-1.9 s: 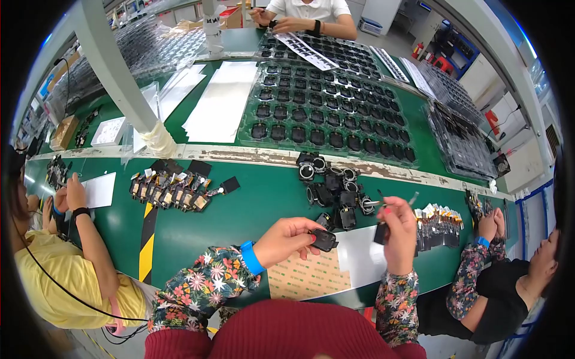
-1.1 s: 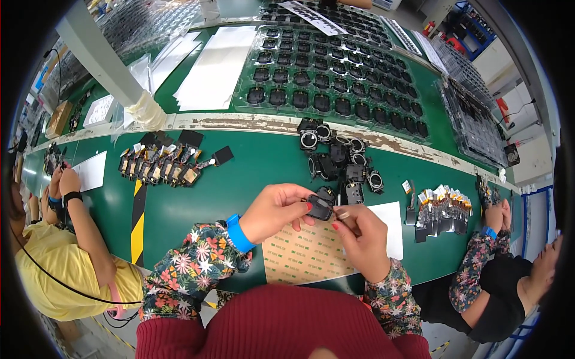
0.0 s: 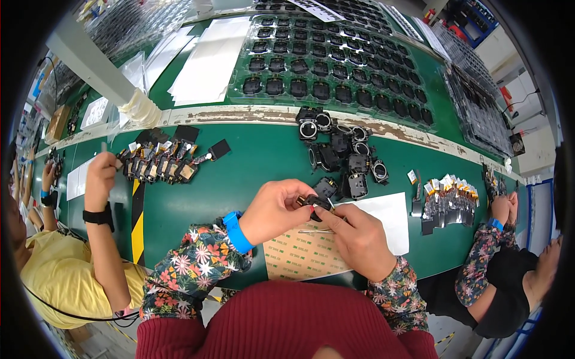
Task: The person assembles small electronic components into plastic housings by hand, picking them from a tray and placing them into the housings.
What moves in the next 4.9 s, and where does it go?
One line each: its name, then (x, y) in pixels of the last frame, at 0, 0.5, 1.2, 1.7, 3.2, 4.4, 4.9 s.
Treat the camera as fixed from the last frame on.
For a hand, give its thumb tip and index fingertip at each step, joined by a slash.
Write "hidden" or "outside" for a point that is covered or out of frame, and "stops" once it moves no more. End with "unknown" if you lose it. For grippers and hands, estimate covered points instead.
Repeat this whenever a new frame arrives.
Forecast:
metal tweezers: (319, 232) (316, 235) (315, 235) (313, 237) (384, 218) (397, 221) (387, 208)
battery with flex cable: (319, 214) (330, 218) (331, 218) (331, 219) (326, 221) (335, 228) (343, 210)
small tan adhesive pad: hidden hidden hidden hidden hidden (374, 244) (342, 217)
left hand: (304, 209)/(312, 200) (305, 212)/(309, 204) (308, 211)/(318, 202) (305, 210)/(315, 202) (312, 208)/(314, 201) (316, 217)/(320, 208) (320, 209)/(324, 201)
right hand: (338, 227)/(321, 209) (332, 228)/(319, 211) (332, 230)/(320, 210) (328, 231)/(318, 208) (374, 224)/(370, 225) (405, 216)/(402, 210) (392, 206)/(383, 196)

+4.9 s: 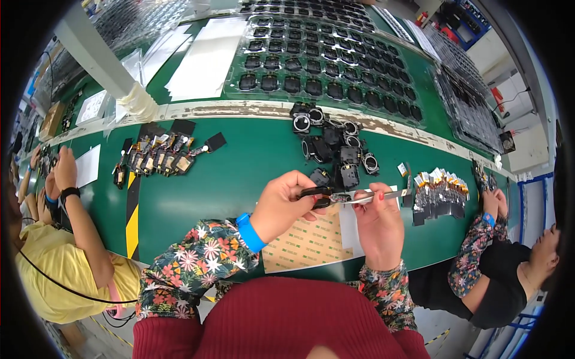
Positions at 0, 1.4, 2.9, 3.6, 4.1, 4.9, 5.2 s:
metal tweezers: (377, 197) hidden (338, 206) (348, 204) (327, 208) (426, 189) (408, 182)
black plastic housing: (316, 192) (325, 189) (263, 140) hidden hidden hidden hidden
battery with flex cable: (334, 199) (346, 191) (285, 138) (227, 139) hidden hidden hidden
black plastic housing: (321, 177) (321, 177) (321, 177) (321, 177) (321, 177) (308, 187) (305, 205)
battery with flex cable: hidden hidden hidden hidden hidden (417, 196) (403, 176)
small tan adhesive pad: (334, 206) hidden (270, 148) hidden hidden hidden hidden
left hand: (312, 199)/(316, 191) (330, 197)/(327, 189) (269, 148)/(267, 134) (210, 147)/(212, 140) (185, 154)/(181, 134) (299, 180)/(309, 159) (301, 207)/(314, 194)
right hand: (382, 194)/(373, 185) (342, 194)/(341, 177) (324, 192)/(331, 170) (333, 189)/(337, 180) (322, 194)/(325, 183) (421, 188)/(426, 191) (403, 180)/(412, 181)

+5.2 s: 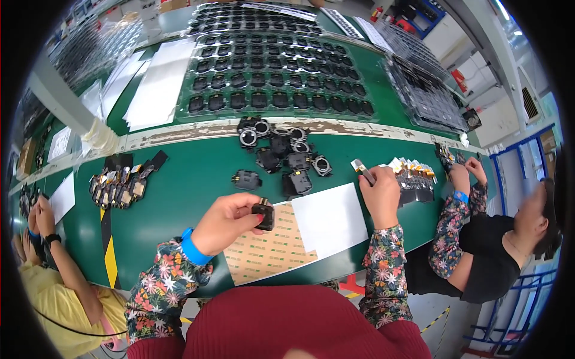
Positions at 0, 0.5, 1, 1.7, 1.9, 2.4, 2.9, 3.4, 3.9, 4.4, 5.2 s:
metal tweezers: (368, 178) (307, 207) (290, 241) (290, 239) (287, 239) (279, 244) (275, 246) (323, 212) (332, 212) (330, 221) (318, 196)
black plastic housing: (262, 216) (259, 208) (258, 197) (261, 198) (264, 200) (264, 204) (263, 208) (264, 207) (260, 204) stops
battery with flex cable: (363, 172) (297, 190) (281, 216) (276, 215) (276, 214) (268, 214) (281, 219) (287, 212) (286, 212) (289, 214) (283, 206)
small tan adhesive pad: hidden hidden hidden hidden hidden hidden hidden hidden hidden (312, 256) (268, 212)
left hand: (259, 219)/(270, 204) (259, 214)/(266, 199) (253, 202)/(261, 188) (255, 204)/(264, 189) (258, 208)/(268, 192) (257, 215)/(269, 202) (258, 215)/(267, 207) (263, 209)/(263, 204) stops
right hand: (364, 177)/(373, 176) (303, 205)/(305, 186) (281, 224)/(276, 202) (281, 224)/(274, 203) (281, 224)/(274, 204) (287, 225)/(271, 210) (293, 230)/(269, 212) (307, 217)/(299, 201) (323, 217)/(321, 221) (319, 236)/(318, 231) (313, 194)/(306, 186)

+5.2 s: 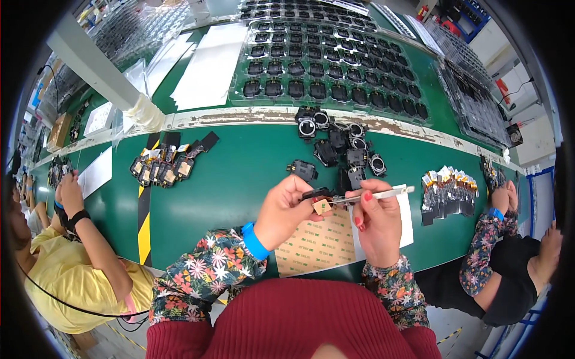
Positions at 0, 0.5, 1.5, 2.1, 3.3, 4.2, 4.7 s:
metal tweezers: (373, 196) (373, 214) hidden hidden (334, 205) (431, 198) (420, 187)
black plastic housing: (315, 194) (319, 194) (323, 196) (320, 196) (158, 168) hidden hidden
battery with flex cable: (336, 201) (335, 200) (349, 200) (343, 204) (182, 155) hidden hidden
black plastic housing: (303, 170) (303, 170) (303, 170) (303, 170) (303, 170) (296, 191) (308, 202)
battery with flex cable: hidden hidden hidden hidden hidden (428, 188) (424, 200)
left hand: (314, 201)/(313, 196) (319, 201)/(315, 196) (326, 201)/(329, 193) (318, 205)/(326, 195) (162, 164)/(157, 163) (299, 191)/(301, 190) (308, 207)/(318, 199)
right hand: (369, 193)/(362, 184) (354, 209)/(356, 198) (339, 201)/(342, 186) (331, 200)/(339, 196) (333, 205)/(333, 188) (426, 198)/(434, 197) (429, 190)/(428, 194)

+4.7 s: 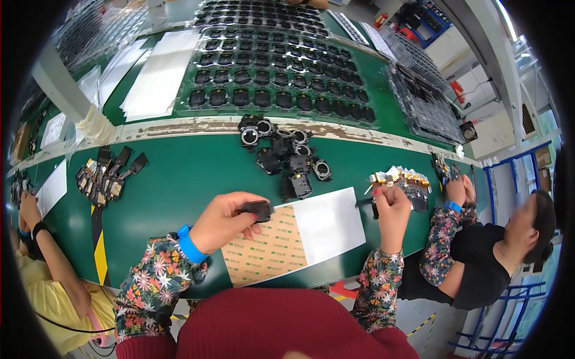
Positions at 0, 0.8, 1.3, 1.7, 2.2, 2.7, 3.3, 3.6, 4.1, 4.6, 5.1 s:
metal tweezers: (370, 188) (282, 256) (281, 256) (350, 200) (332, 199) (327, 189) (323, 191) (324, 190) (328, 190) (328, 194) (328, 211)
black plastic housing: (256, 211) (269, 218) (266, 220) (270, 233) (278, 237) (277, 241) (290, 243) (293, 245) (294, 247) (270, 202) (269, 201)
battery with flex cable: (375, 201) (276, 225) (286, 228) (289, 249) (298, 255) (297, 257) (303, 253) (303, 256) (303, 257) (288, 208) (286, 206)
small tan adhesive pad: hidden hidden hidden hidden hidden hidden hidden hidden (297, 222) (288, 212) (274, 213)
left hand: (256, 216)/(266, 208) (264, 227)/(274, 217) (263, 226)/(270, 222) (268, 240)/(275, 235) (272, 240)/(280, 233) (270, 243)/(280, 236) (275, 241)/(289, 236) (278, 245)/(292, 241) (276, 246)/(292, 242) (268, 211)/(273, 203) (270, 208)/(274, 201)
right hand: (380, 191)/(379, 195) (293, 237)/(275, 222) (293, 242)/(275, 224) (334, 207)/(322, 200) (321, 199)/(313, 197) (318, 190)/(312, 190) (313, 194)/(307, 193) (312, 193)/(305, 194) (324, 186)/(317, 188) (335, 188)/(322, 183) (316, 208)/(311, 197)

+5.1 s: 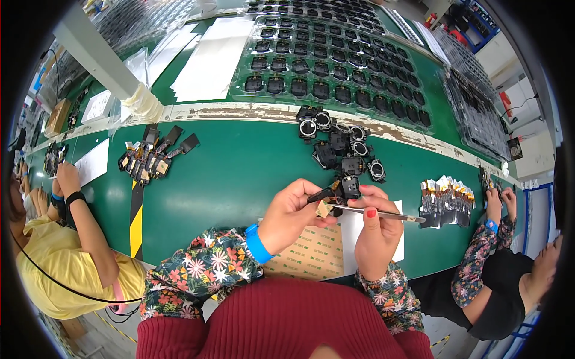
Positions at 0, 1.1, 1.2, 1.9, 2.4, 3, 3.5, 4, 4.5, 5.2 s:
metal tweezers: (377, 214) (356, 247) (354, 251) (350, 213) hidden hidden (330, 268) (365, 322) (305, 265) (309, 275)
sheet of 3M adhesive pads: (331, 242) (331, 242) (331, 242) (331, 242) (331, 242) (332, 239) (355, 241) (366, 239) (294, 224) (304, 241)
black plastic housing: (320, 196) (318, 198) (318, 199) (322, 205) (322, 204) (162, 159) hidden hidden hidden hidden
battery with flex cable: (336, 203) (334, 203) (335, 203) (341, 208) (348, 213) (185, 158) hidden hidden hidden hidden
left hand: (319, 203)/(324, 197) (321, 204)/(324, 198) (321, 205)/(324, 198) (323, 211)/(329, 203) (324, 213)/(331, 203) (164, 168)/(164, 152) (318, 239)/(322, 217) (344, 223)/(337, 217) (286, 256)/(296, 252) (336, 151)/(338, 120)
right hand: (367, 210)/(362, 198) (343, 230)/(340, 223) (344, 232)/(337, 226) (339, 211)/(345, 193) (339, 211)/(346, 200) (300, 237)/(296, 215) (332, 238)/(331, 230) (347, 297)/(345, 293) (319, 255)/(301, 238) (316, 261)/(304, 251)

